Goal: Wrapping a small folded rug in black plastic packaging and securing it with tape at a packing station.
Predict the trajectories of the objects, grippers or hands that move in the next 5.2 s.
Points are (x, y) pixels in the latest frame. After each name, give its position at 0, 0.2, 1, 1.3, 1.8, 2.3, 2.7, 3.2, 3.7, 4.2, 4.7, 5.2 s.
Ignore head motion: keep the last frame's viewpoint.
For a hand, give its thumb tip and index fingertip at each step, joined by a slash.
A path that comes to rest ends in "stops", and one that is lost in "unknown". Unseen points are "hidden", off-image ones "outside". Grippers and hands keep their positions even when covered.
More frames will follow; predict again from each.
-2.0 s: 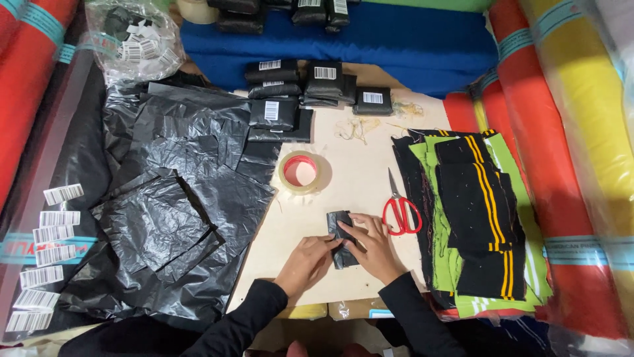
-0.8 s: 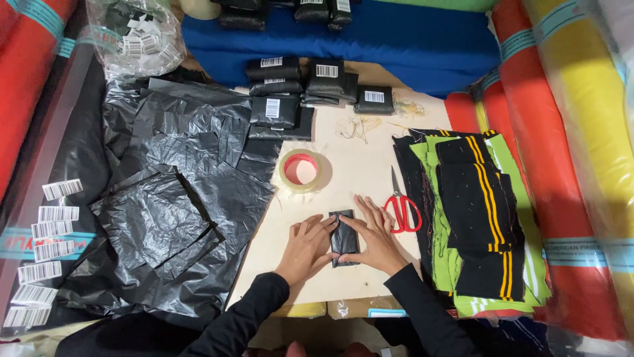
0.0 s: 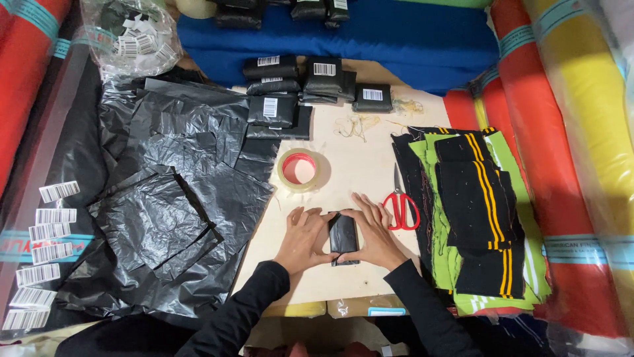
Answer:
left hand: (339, 256)/(335, 215) (339, 256)/(337, 217) (341, 256)/(336, 217) (344, 243)/(324, 235) (336, 234)/(329, 235) (338, 234)/(329, 234) (334, 228)/(332, 226) (336, 229)/(337, 220) (328, 225)/(329, 220) (325, 233)/(327, 230) (328, 236)/(328, 225) (324, 249)/(331, 232)
right hand: (337, 261)/(340, 212) (334, 259)/(341, 216) (338, 248)/(339, 219) (338, 248)/(339, 223) (350, 220)/(355, 207) (345, 217)/(345, 215) (348, 220)/(349, 201) (343, 229)/(338, 210) (342, 226)/(340, 223) (347, 225)/(344, 227) (343, 237)/(342, 232) (349, 227)/(330, 219)

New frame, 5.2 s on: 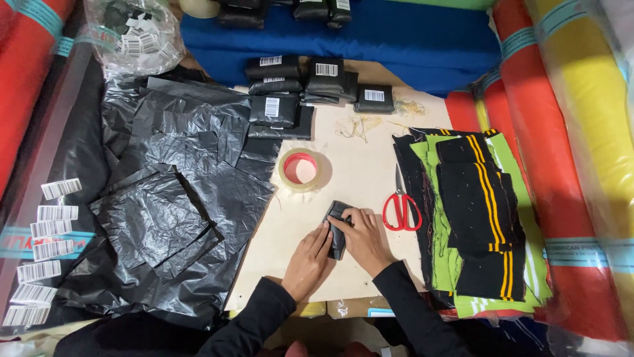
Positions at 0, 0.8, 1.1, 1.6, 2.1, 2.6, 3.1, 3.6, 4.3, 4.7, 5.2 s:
left hand: (324, 249)/(332, 232) (318, 223)/(314, 224) (318, 222)/(313, 224) (318, 222)/(313, 225) (321, 230)/(318, 229) (326, 232)/(320, 229) (319, 242)/(322, 235) (328, 229)/(328, 216) (334, 242)/(336, 214) (333, 246)/(337, 210) (334, 248)/(338, 212)
right hand: (350, 227)/(331, 218) (335, 224)/(328, 229) (318, 240)/(322, 227) (320, 242)/(320, 208) (324, 242)/(323, 210) (332, 240)/(325, 206) (326, 240)/(328, 200) (335, 232)/(332, 222) (327, 246)/(336, 197) (326, 253)/(341, 193) (335, 240)/(339, 216)

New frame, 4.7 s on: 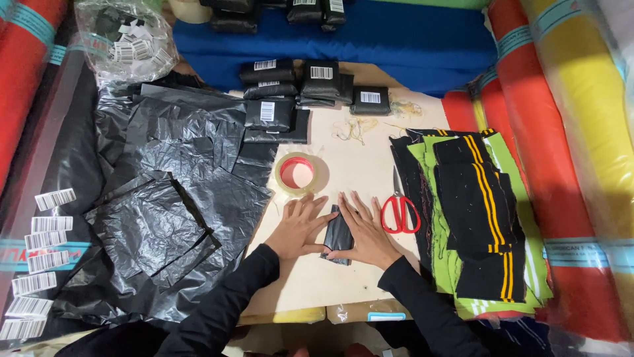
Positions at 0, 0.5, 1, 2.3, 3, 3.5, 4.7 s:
right hand: (324, 258)/(338, 198) (333, 245)/(337, 221) (332, 246)/(334, 214) (331, 245)/(338, 206) (331, 249)/(338, 221) (331, 248)/(334, 217) (330, 251)/(331, 238)

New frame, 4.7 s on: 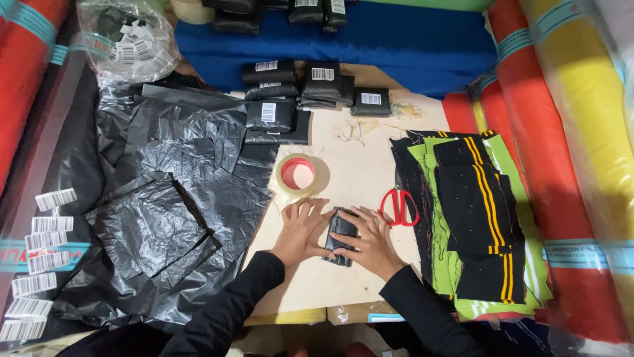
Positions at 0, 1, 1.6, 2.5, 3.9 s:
right hand: (331, 252)/(332, 239) (333, 249)/(338, 220) (338, 198)/(335, 197) (306, 204)/(305, 197) (303, 205)/(303, 201)

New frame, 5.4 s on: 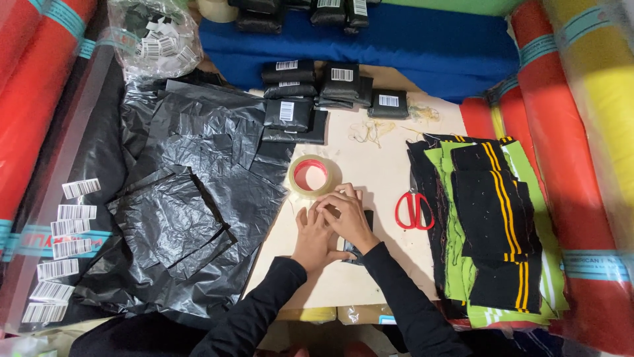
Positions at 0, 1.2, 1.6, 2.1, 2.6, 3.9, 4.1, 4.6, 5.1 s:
right hand: (321, 212)/(320, 210) (353, 237)/(352, 226) (353, 239)/(352, 230) (353, 240)/(352, 231) (354, 243)/(353, 233) (354, 242)/(354, 245) (355, 236)/(354, 240) (356, 228)/(355, 232) (354, 229)/(354, 231)

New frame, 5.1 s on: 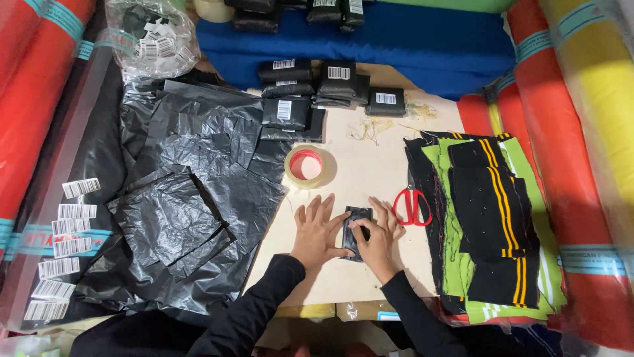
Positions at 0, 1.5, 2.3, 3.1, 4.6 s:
small black plastic-wrapped package: (357, 234) (356, 235) (356, 235) (355, 233) (353, 221)
right hand: (352, 225)/(352, 228) (351, 234)/(354, 238) (352, 224)/(353, 228) (362, 220)/(377, 205) (359, 227)/(359, 221)

